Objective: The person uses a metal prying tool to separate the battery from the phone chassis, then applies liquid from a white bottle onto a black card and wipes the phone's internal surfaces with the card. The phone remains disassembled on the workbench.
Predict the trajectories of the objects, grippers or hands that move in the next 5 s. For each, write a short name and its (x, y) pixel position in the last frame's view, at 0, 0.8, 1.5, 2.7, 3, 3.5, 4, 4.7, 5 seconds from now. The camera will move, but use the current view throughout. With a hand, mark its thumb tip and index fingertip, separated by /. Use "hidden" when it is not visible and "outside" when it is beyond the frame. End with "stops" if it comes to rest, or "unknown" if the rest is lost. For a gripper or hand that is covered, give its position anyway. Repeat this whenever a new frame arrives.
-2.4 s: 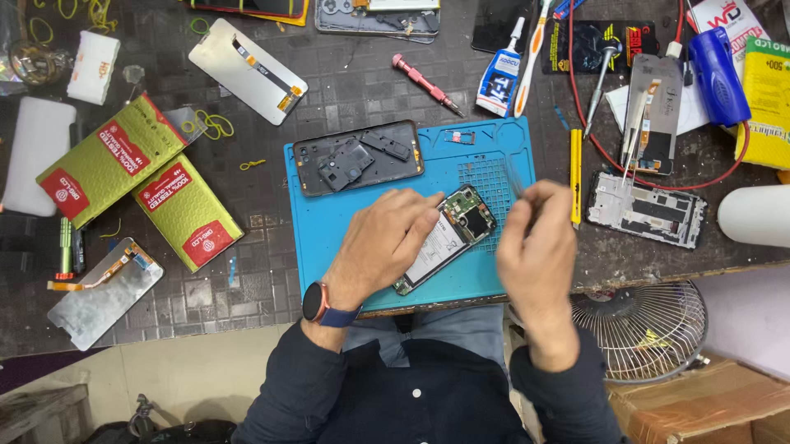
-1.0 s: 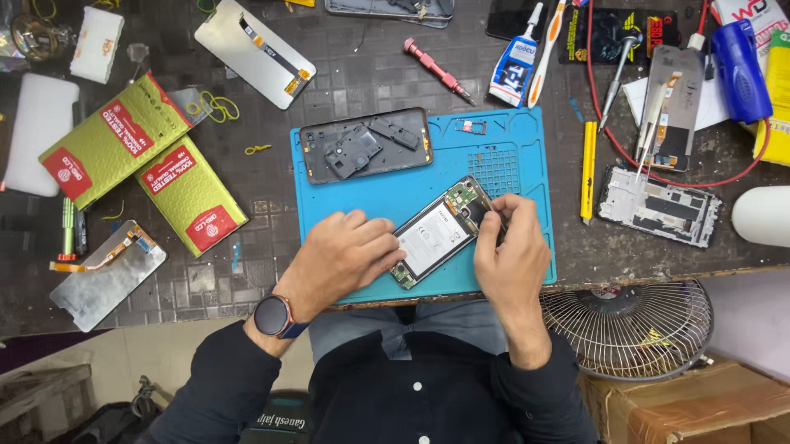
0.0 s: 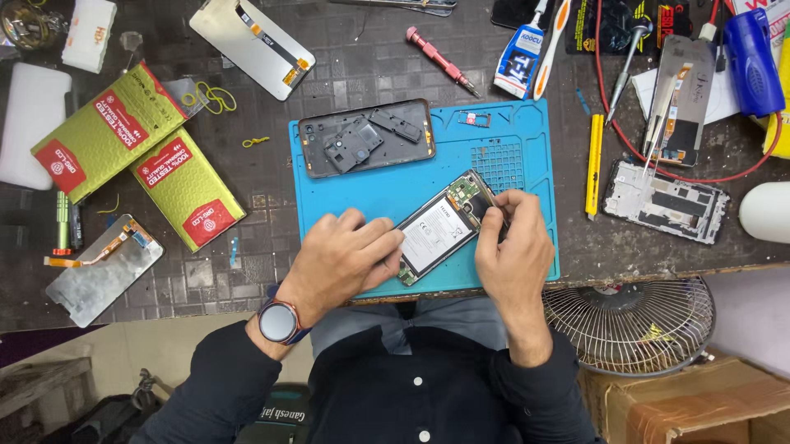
metal tweezers (prying tool): (496, 205) (496, 205) (496, 204) (449, 237) (426, 240) (421, 230) (420, 227) (418, 239) (422, 219)
left hand: (397, 250)/(396, 236) (393, 251)/(390, 239) (373, 252)/(390, 238) (391, 241)/(388, 223) (415, 287)/(383, 220) (406, 285)/(389, 226) stops
right hand: (495, 209)/(504, 199) (492, 208)/(502, 200) (493, 209)/(503, 199) (450, 244)/(456, 231) (436, 248)/(435, 232) (437, 241)/(423, 222) (433, 230)/(422, 219) (430, 241)/(417, 235) (447, 220)/(436, 209)

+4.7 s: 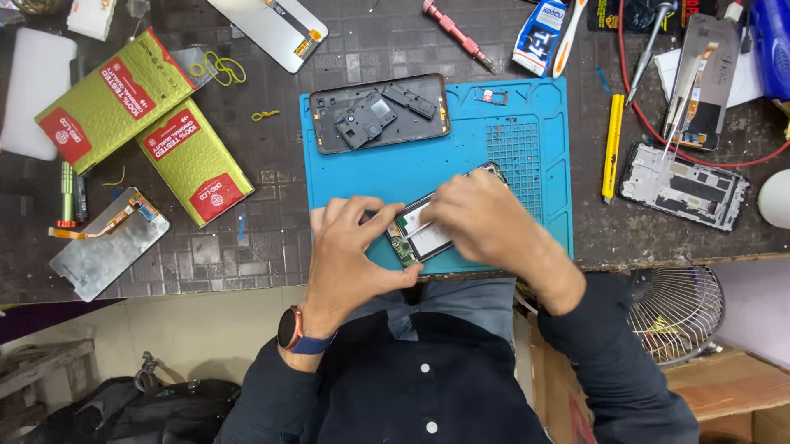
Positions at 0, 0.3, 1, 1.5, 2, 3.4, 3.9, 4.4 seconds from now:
metal tweezers (prying tool): (430, 224) (435, 204) (469, 197) (468, 198) stops
left hand: (415, 270)/(401, 210) (416, 273)/(401, 207) (394, 238)/(402, 222) (398, 223)/(398, 221) (407, 224)/(401, 216) (390, 236)/(409, 219) (400, 230)/(394, 229) (398, 228)/(394, 225)
right hand: (442, 227)/(428, 221) (460, 206)/(450, 194) (483, 198)/(474, 191) stops

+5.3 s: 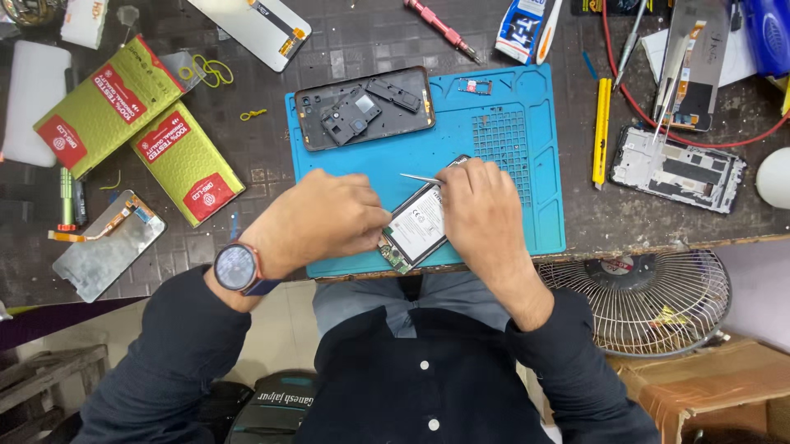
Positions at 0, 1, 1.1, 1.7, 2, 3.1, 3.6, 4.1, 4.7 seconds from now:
opened smartphone with exposed battery: (426, 218) (425, 216) (425, 215) (435, 224) (436, 222) (395, 218) stops
metal tweezers (prying tool): (431, 180) (431, 184) (431, 187) (424, 195) (425, 197) (467, 211) stops
left hand: (376, 236)/(377, 227) (385, 240)/(375, 229) (396, 241)/(384, 215) (397, 274)/(373, 210) (393, 240)/(382, 219) (422, 200)/(417, 142) (421, 204)/(416, 144) (420, 203)/(419, 152) (420, 205)/(417, 153)
right hand: (445, 190)/(443, 177) (440, 192)/(443, 178) (437, 195)/(442, 181) (437, 263)/(435, 190) (433, 256)/(444, 193) (460, 214)/(474, 205) (457, 215)/(464, 212) (451, 212)/(461, 210) (445, 210)/(458, 206)

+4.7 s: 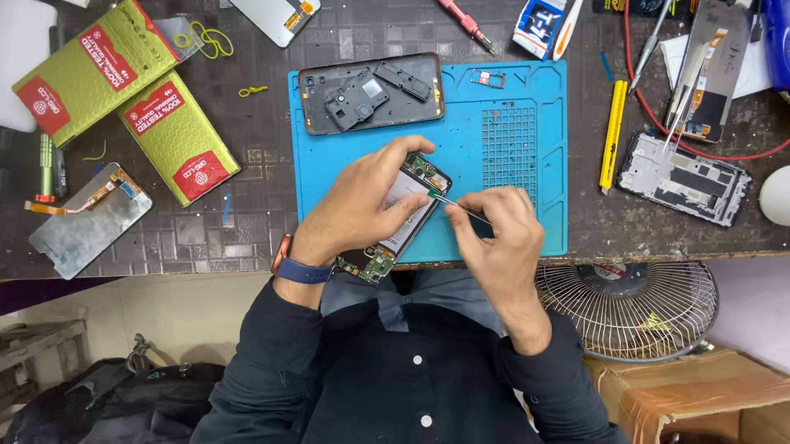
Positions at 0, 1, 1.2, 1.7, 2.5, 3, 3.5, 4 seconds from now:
right hand: (450, 207)/(464, 204) (445, 208)/(461, 207) (443, 207)/(461, 206) (443, 209)/(459, 208) (441, 211)/(461, 206) (437, 212)/(459, 206) stops

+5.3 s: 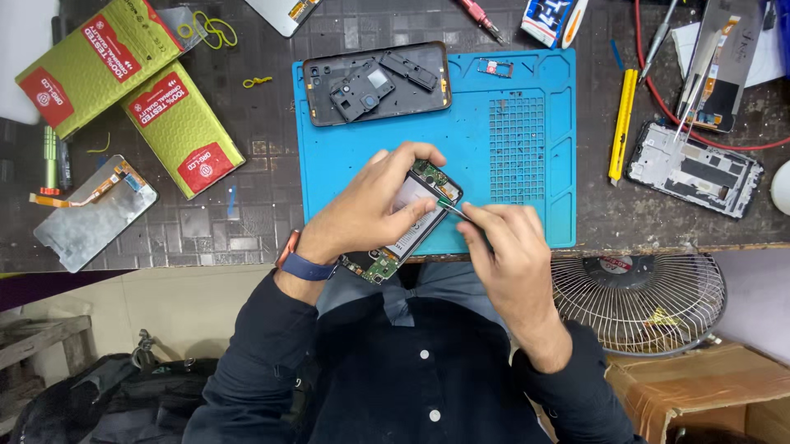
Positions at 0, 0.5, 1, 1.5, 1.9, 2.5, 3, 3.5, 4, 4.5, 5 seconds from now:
metal tweezers (prying tool): (467, 218) (459, 213) (458, 211) (463, 212) (460, 211) (461, 208) (463, 208) (463, 215) (461, 209) (439, 213) (436, 205)
left hand: (432, 209)/(437, 164) (434, 209)/(437, 161) (433, 206)/(438, 162) (433, 206)/(436, 161) (435, 205)/(438, 161) (435, 205)/(436, 159) (435, 204)/(438, 158) (433, 204)/(438, 158) (430, 200)/(439, 157) (428, 200)/(437, 156) (418, 200)/(437, 155)
right hand: (460, 226)/(467, 203) (462, 225)/(464, 201) (462, 225)/(462, 205) (468, 221)/(469, 199) (467, 221)/(468, 205) (473, 221)/(466, 199) (465, 229)/(463, 201) (465, 221)/(468, 205) (448, 209)/(452, 192) (444, 217)/(453, 201) (442, 207)/(454, 197)

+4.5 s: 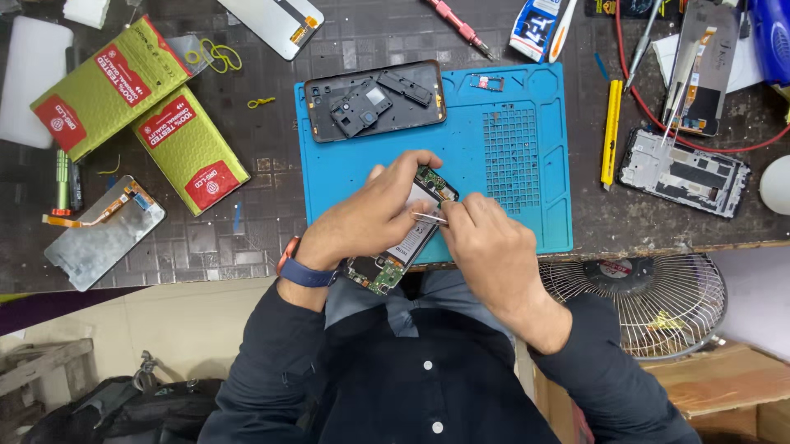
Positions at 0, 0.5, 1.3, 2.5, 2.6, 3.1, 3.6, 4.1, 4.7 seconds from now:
metal tweezers (prying tool): (437, 221) (434, 213) (464, 203) (485, 208) (483, 213) (473, 243) (460, 234) (459, 225) (458, 226)
left hand: (426, 209)/(434, 167) (417, 210)/(433, 166) (423, 209)/(434, 165) (421, 205)/(436, 161) (419, 203)/(436, 161) (411, 211)/(443, 188) (419, 218)/(451, 190) stops
right hand: (443, 224)/(450, 209) (440, 216)/(451, 205) (439, 223)/(450, 193) (483, 215)/(498, 190) (487, 223)/(495, 204) (466, 255)/(472, 226) (467, 260)/(465, 224) (464, 252)/(461, 215) (474, 250)/(461, 217)

